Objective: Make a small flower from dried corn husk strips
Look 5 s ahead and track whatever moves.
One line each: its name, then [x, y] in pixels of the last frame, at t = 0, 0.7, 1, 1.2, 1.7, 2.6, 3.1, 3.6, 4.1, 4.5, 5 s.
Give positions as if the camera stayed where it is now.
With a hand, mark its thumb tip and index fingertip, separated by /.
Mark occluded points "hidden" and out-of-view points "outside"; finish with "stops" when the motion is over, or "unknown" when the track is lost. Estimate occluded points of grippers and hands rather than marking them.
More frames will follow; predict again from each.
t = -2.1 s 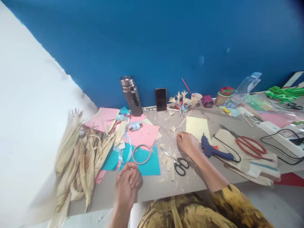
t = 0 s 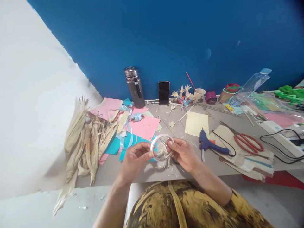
white tape roll: [161, 148] [162, 146] [163, 148] [162, 148] [163, 147] [167, 146] [169, 142] [166, 143] [162, 146] [158, 149] [158, 159]
left hand: [154, 153]/[153, 150] [157, 151]/[157, 155] [159, 149]/[159, 157] [156, 145]/[157, 158] [154, 143]/[156, 154] [162, 147]/[161, 142] [160, 145]/[164, 141] [158, 143]/[160, 146] [151, 143]/[151, 150] [140, 144]/[140, 151] [144, 148]/[143, 154]
right hand: [168, 142]/[166, 145] [167, 142]/[166, 147] [166, 144]/[164, 149] [165, 146]/[164, 150] [167, 147]/[165, 150] [168, 151]/[168, 151] [169, 149]/[170, 151] [165, 151]/[169, 156] [163, 154]/[167, 159] [161, 153]/[161, 153] [156, 155]/[158, 162]

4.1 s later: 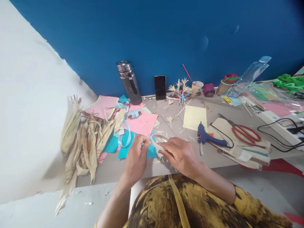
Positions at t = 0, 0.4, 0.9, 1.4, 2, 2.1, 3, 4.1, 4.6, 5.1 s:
white tape roll: [160, 142] [156, 145] [156, 155] [154, 157] [152, 168] [151, 167] [139, 162] [139, 156] [146, 161] [146, 157]
small black-handled scissors: [162, 142] [162, 142] [162, 142] [162, 142] hidden hidden [171, 143] [172, 155] [169, 155] [169, 152]
left hand: [148, 140]/[149, 147] [137, 142]/[137, 148] [142, 145]/[141, 151] [142, 147]/[142, 139] [159, 151]/[158, 150] [160, 152]/[158, 151] [151, 151]/[144, 152] [150, 146]/[147, 143] [154, 148]/[152, 146] [150, 146]/[150, 146]
right hand: [160, 150]/[165, 154] [159, 149]/[159, 149] [154, 152]/[156, 158] [155, 150]/[156, 151] [163, 141]/[167, 147] [164, 140]/[166, 146] [176, 147]/[178, 147] [171, 169]/[174, 161] [169, 164]/[173, 163] [168, 160]/[176, 160]

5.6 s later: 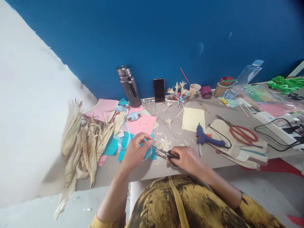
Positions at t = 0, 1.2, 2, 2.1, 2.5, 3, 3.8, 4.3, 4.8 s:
small black-handled scissors: [168, 155] [170, 147] [175, 151] stops
small piece of white tape: [147, 141] [153, 139] [169, 143] [168, 144] [168, 150] [176, 146] [172, 147] [173, 135] [168, 135]
left hand: [150, 140]/[152, 142] [153, 135]/[150, 139] [165, 140]/[166, 144] [167, 142]/[167, 145] [169, 147]/[166, 153] [177, 143]/[175, 150] [173, 142]/[171, 148] [174, 134]/[172, 137] [168, 137]/[168, 149]
right hand: [169, 160]/[174, 160] [176, 154]/[177, 153] [170, 143]/[172, 147] [170, 145]/[172, 149] [171, 153]/[172, 156] [176, 149]/[181, 151] [171, 147]/[177, 151] [173, 135]/[176, 140] [169, 134]/[172, 140]

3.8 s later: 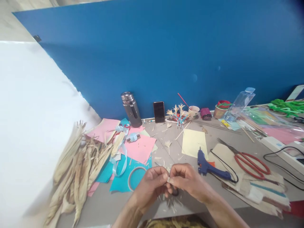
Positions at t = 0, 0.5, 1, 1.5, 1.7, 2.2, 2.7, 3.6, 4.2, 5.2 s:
small piece of white tape: [169, 180] [170, 164] [164, 164] [166, 170] [166, 171] [174, 159] [170, 162] [175, 159] [172, 164] [167, 172]
left hand: [169, 174]/[168, 181] [170, 164]/[169, 167] [165, 167]/[165, 182] [170, 174]/[170, 190] [171, 175]/[173, 193] [168, 165]/[170, 175] [173, 171]/[174, 181] [169, 167]/[171, 177] [172, 170]/[173, 183] [164, 170]/[163, 175]
right hand: [167, 180]/[175, 185] [170, 164]/[174, 170] [165, 164]/[169, 171] [168, 169]/[169, 174] [168, 171]/[170, 176] [173, 162]/[175, 168] [170, 162]/[172, 168] [175, 162]/[175, 167] [172, 167]/[173, 173] [169, 170]/[172, 175]

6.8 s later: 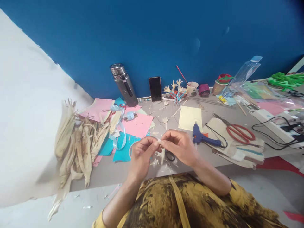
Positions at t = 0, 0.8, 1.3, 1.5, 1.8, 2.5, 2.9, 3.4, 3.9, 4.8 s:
small piece of white tape: [160, 141] [160, 144] [161, 144] [161, 145] [161, 145] [159, 147] [159, 148] [160, 144] [159, 146] [160, 151]
left hand: [158, 141]/[158, 148] [160, 147]/[161, 151] [162, 148]/[162, 151] [161, 148]/[162, 151] [160, 148]/[161, 152] [160, 151]/[159, 154] [160, 151]/[160, 152] [156, 147]/[156, 150] [154, 146]/[157, 148] [158, 152]/[158, 155]
right hand: [159, 141]/[162, 146] [160, 144]/[164, 146] [161, 145]/[165, 147] [161, 145]/[165, 146] [160, 146]/[164, 147] [160, 147]/[163, 149] [160, 147]/[163, 150] [163, 144]/[165, 150] [160, 146]/[163, 151] [159, 151]/[163, 155]

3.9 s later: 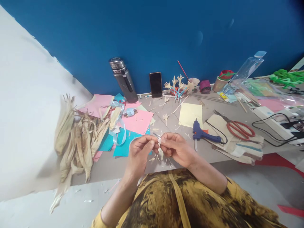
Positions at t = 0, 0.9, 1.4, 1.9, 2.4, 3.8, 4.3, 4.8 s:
left hand: [155, 141]/[157, 143] [159, 147]/[159, 150] [160, 150]/[158, 150] [160, 146]/[159, 143] [156, 138]/[155, 143] [157, 145]/[157, 147] [153, 147]/[159, 142] [154, 147]/[162, 143]
right hand: [160, 141]/[163, 146] [159, 146]/[163, 150] [159, 147]/[163, 151] [160, 142]/[162, 146] [158, 142]/[159, 147] [159, 142]/[161, 145] [158, 143]/[158, 146] [160, 143]/[162, 146]

